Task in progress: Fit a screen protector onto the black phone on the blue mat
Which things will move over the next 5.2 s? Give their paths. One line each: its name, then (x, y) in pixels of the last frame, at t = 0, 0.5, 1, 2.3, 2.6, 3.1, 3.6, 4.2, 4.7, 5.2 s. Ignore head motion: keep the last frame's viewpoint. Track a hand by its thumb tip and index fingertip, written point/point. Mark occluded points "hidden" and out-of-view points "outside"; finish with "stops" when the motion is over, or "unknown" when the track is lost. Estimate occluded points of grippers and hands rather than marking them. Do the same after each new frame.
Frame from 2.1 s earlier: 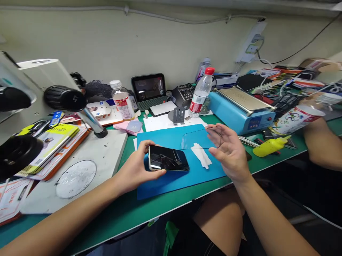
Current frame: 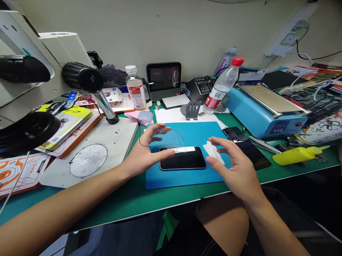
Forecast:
clear glass screen protector: (162, 137) (186, 132) (178, 136) stops
white cleaning wipe: (213, 152) (213, 152) (213, 152) (188, 154) (177, 147) (163, 159) (194, 157) (177, 153) (169, 155) (198, 158)
left hand: (174, 151)/(166, 128) (173, 149)/(159, 118) (173, 162)/(168, 149) (174, 172)/(169, 152) (153, 127)/(160, 126) (156, 132)/(165, 134) (156, 133)/(164, 134) (156, 133)/(166, 136) (156, 134)/(166, 137) (167, 143)/(169, 143)
right hand: (205, 155)/(207, 137) (191, 148)/(190, 121) (208, 155)/(206, 145) (171, 193)/(182, 158) (152, 188)/(170, 149) (150, 216)/(158, 165) (184, 195)/(188, 159) (142, 185)/(164, 148) (136, 196)/(152, 156) (174, 188)/(184, 155)

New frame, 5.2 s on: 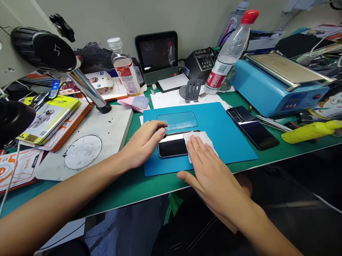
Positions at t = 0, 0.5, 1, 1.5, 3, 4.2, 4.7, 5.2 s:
white cleaning wipe: (200, 142) (176, 142) (199, 147) (209, 148) (210, 147) (204, 138) (174, 137) (190, 144)
left hand: (165, 127)/(168, 128) (168, 134)/(172, 131) (176, 147)/(177, 130) (177, 163)/(177, 130) (174, 155)/(174, 131) (153, 120)/(167, 121) (157, 137)/(170, 123) (147, 125)/(161, 113)
right hand: (175, 174)/(185, 140) (133, 178)/(154, 138) (178, 191)/(187, 152) (196, 182)/(200, 150) (199, 167)/(202, 142) (185, 155)/(195, 132) (137, 176)/(158, 134) (174, 187)/(179, 149)

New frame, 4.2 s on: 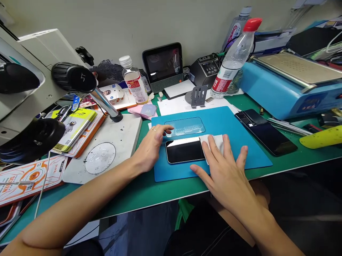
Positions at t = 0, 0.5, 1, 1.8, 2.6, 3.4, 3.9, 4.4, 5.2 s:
white cleaning wipe: (212, 145) (181, 144) (198, 151) (206, 149) (217, 151) (183, 147) (213, 151) (188, 144) (204, 139)
left hand: (161, 130)/(174, 129) (165, 147)/(178, 131) (156, 136)/(169, 122) (162, 145)/(166, 136) (183, 157)/(181, 145) (166, 141)/(171, 138) (168, 141)/(168, 142) (165, 133)/(167, 138) (166, 136)/(171, 139)
right hand: (193, 162)/(202, 139) (148, 182)/(166, 142) (184, 194)/(187, 156) (184, 184)/(190, 152) (196, 182)/(201, 151) (146, 183)/(164, 145) (188, 190)/(194, 151) (156, 183)/(168, 144) (174, 165)/(186, 136)

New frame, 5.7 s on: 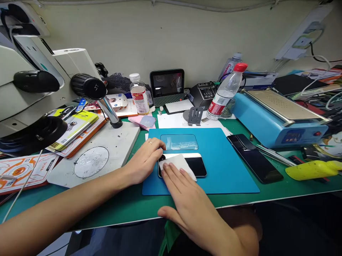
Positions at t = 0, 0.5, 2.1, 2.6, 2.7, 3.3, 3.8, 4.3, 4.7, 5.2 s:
clear glass screen protector: (179, 142) (179, 142) (179, 142) (179, 142) (179, 142) (181, 142) (184, 133) (158, 133) (173, 148) (177, 154)
white cleaning wipe: (178, 166) (204, 165) (205, 175) (209, 152) stops
left hand: (159, 148)/(164, 152) (163, 153)/(169, 152) (164, 153)/(170, 153) (151, 147)/(153, 143) (151, 147)/(152, 144) (157, 143)/(156, 152) (165, 144)/(160, 148) (161, 146)/(166, 124) (173, 163)/(172, 131) (172, 166)/(175, 141)
right hand: (157, 210)/(162, 168) (185, 192)/(187, 161) (213, 177)/(209, 178) (193, 146)/(192, 131) (185, 149)/(180, 131) (187, 148)/(184, 140) (187, 141)/(188, 132) (164, 155)/(170, 129) (190, 166)/(197, 123) (183, 168)/(180, 133)

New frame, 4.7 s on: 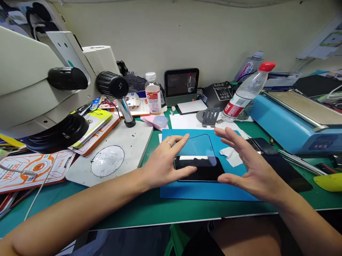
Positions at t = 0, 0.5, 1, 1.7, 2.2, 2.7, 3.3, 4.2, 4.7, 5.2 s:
clear glass screen protector: (195, 152) (199, 159) (216, 163) (204, 167) (202, 168) stops
left hand: (195, 168)/(194, 134) (192, 171)/(196, 145) (187, 178)/(191, 156) (179, 182)/(180, 158) (179, 179)/(178, 160) (178, 180)/(177, 160) (178, 180)/(176, 161) (180, 167)/(176, 163) (181, 182)/(176, 162) (180, 182)/(174, 162)
right hand: (216, 173)/(226, 128) (206, 174)/(203, 137) (230, 174)/(231, 144) (219, 179)/(219, 147) (217, 177)/(212, 150) (217, 179)/(213, 150) (216, 178)/(211, 152) stops

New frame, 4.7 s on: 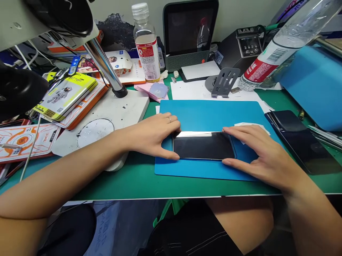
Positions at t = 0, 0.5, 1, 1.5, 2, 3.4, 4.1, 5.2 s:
left hand: (181, 159)/(176, 137) (179, 159)/(174, 137) (181, 160)/(175, 135) (178, 164)/(180, 133) (178, 160)/(180, 133) (174, 140)/(169, 136) (177, 150)/(170, 137) (178, 154)/(173, 136)
right hand: (224, 156)/(221, 128) (225, 155)/(222, 127) (224, 155)/(222, 128) (224, 155)/(229, 118) (224, 156)/(227, 119) (224, 155)/(225, 122) (223, 158)/(222, 125) (226, 159)/(224, 125)

